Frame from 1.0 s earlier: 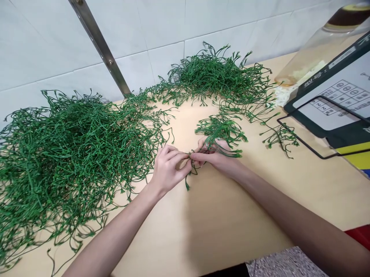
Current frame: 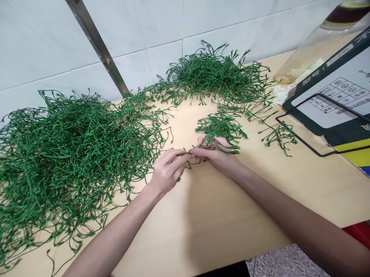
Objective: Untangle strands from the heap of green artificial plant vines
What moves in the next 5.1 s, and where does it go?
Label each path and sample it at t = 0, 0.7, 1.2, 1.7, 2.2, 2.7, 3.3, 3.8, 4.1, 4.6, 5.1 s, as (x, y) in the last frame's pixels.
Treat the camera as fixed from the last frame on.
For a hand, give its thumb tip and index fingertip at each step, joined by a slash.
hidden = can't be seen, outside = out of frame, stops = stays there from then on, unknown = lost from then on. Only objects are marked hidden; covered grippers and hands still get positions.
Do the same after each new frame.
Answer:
left hand: (185, 160)/(192, 159) (185, 156)/(190, 154) (168, 144)/(168, 134) (180, 149)/(184, 148) (186, 152)/(187, 149) (192, 158)/(190, 150) (185, 152)/(188, 155) (187, 154)/(189, 151) (192, 163)/(196, 151) (186, 158)/(181, 134) (184, 154)/(184, 143)
right hand: (190, 150)/(199, 152) (190, 149)/(196, 151) (190, 150)/(196, 148) (192, 146)/(194, 147) (194, 142)/(196, 146) (190, 148)/(193, 151) (190, 147)/(193, 150) (190, 152)/(197, 145) (191, 152)/(197, 143) (190, 153)/(196, 140) (188, 157)/(190, 141)

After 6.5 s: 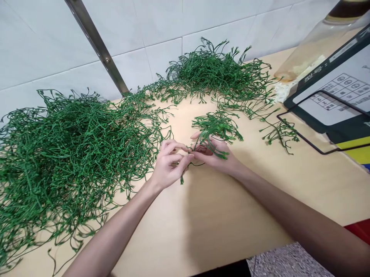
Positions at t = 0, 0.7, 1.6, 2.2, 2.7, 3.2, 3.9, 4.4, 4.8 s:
small bunch of green artificial vines: (216, 128) (217, 126) (217, 127) (221, 126) (222, 125) (225, 126) (227, 127) stops
single green vine strand: (186, 165) (187, 161) (187, 161) (183, 155) (189, 156) stops
left hand: (192, 156)/(188, 169) (181, 147)/(189, 144) (185, 151)/(185, 161) (174, 145)/(173, 131) (191, 156)/(193, 147) (191, 153)/(188, 156) (187, 152)/(181, 151) (192, 161)/(196, 149) (189, 158)/(183, 132)
right hand: (189, 154)/(194, 140) (191, 153)/(195, 137) (190, 154)/(193, 137) (192, 145)/(199, 137) (192, 147)/(198, 137) (191, 148)/(202, 142) (190, 151)/(203, 141) (192, 149)/(200, 143) (191, 149)/(196, 151)

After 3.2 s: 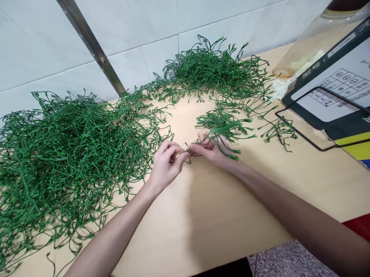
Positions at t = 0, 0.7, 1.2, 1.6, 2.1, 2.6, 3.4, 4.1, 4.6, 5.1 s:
small bunch of green artificial vines: (222, 125) (224, 126) (225, 126) (225, 125) (221, 126) (218, 126) (214, 124) (212, 124) stops
left hand: (189, 153)/(185, 156) (185, 152)/(178, 151) (190, 162)/(194, 149) (187, 158)/(180, 132) (184, 154)/(180, 135) (181, 153)/(179, 147) (184, 156)/(187, 153) (182, 150)/(174, 138) (184, 153)/(187, 153) (181, 155)/(185, 143)
right hand: (189, 149)/(200, 142) (188, 151)/(200, 141) (189, 149)/(197, 143) (188, 150)/(194, 151) (187, 154)/(190, 144) (185, 155)/(190, 156) (187, 154)/(192, 149) (185, 157)/(191, 154) (188, 153)/(194, 143) (190, 149)/(196, 140)

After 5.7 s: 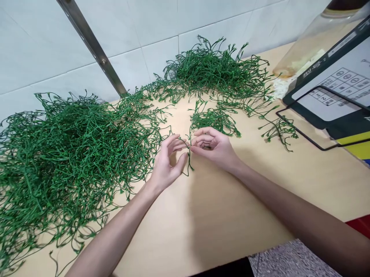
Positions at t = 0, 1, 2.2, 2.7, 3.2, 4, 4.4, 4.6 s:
left hand: (186, 154)/(178, 136) (176, 147)/(181, 143) (184, 155)/(186, 149) (183, 150)/(185, 145) (186, 151)/(187, 159) (182, 148)/(181, 155) (181, 149)/(185, 147) (186, 151)/(185, 150)
right hand: (189, 150)/(196, 137) (193, 143)/(198, 138) (187, 151)/(185, 152) (189, 147)/(189, 151) (190, 148)/(189, 152) (188, 152)/(181, 154) (190, 152)/(179, 150) (191, 149)/(182, 148)

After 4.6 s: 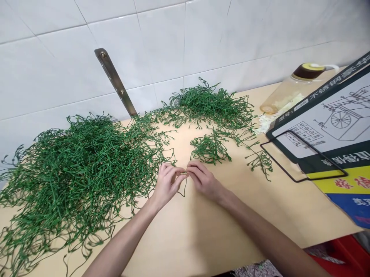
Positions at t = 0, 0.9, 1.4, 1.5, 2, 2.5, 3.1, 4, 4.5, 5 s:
small bunch of green artificial vines: (209, 148) (208, 145) (208, 147) (205, 148) (204, 146) (203, 151) (208, 151) (203, 152) stops
single green vine strand: (185, 184) (186, 182) (189, 176) (188, 177) (188, 177) (191, 181) (184, 176) (190, 175) (187, 179) (190, 181)
left hand: (185, 175)/(185, 173) (189, 182)/(194, 166) (186, 177)/(187, 170) (187, 173)/(182, 160) (189, 165)/(172, 150) (192, 166)/(172, 157) (185, 171)/(174, 159) (194, 174)/(190, 170) (189, 171)/(185, 171) (195, 177)/(189, 171)
right hand: (190, 173)/(182, 172) (198, 160)/(204, 151) (192, 161)/(194, 158) (192, 163)/(193, 161) (194, 162)/(195, 160) (198, 162)/(198, 179) (201, 159)/(200, 161) (193, 166)/(194, 167) (190, 173)/(189, 170) (190, 172)/(192, 171)

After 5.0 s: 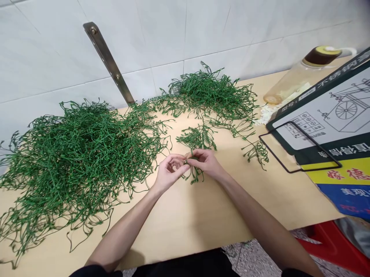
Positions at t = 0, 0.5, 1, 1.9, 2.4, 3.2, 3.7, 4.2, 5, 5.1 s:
single green vine strand: (185, 169) (185, 167) (183, 160) (185, 165) (184, 166) (181, 169) (167, 156) (181, 165) stops
left hand: (190, 166)/(185, 159) (186, 164)/(186, 160) (180, 160)/(176, 146) (183, 162)/(185, 162) (183, 161)/(185, 165) (183, 162)/(183, 172) (164, 152)/(157, 152) (179, 165)/(176, 157) (189, 170)/(185, 163) (187, 168)/(185, 162)

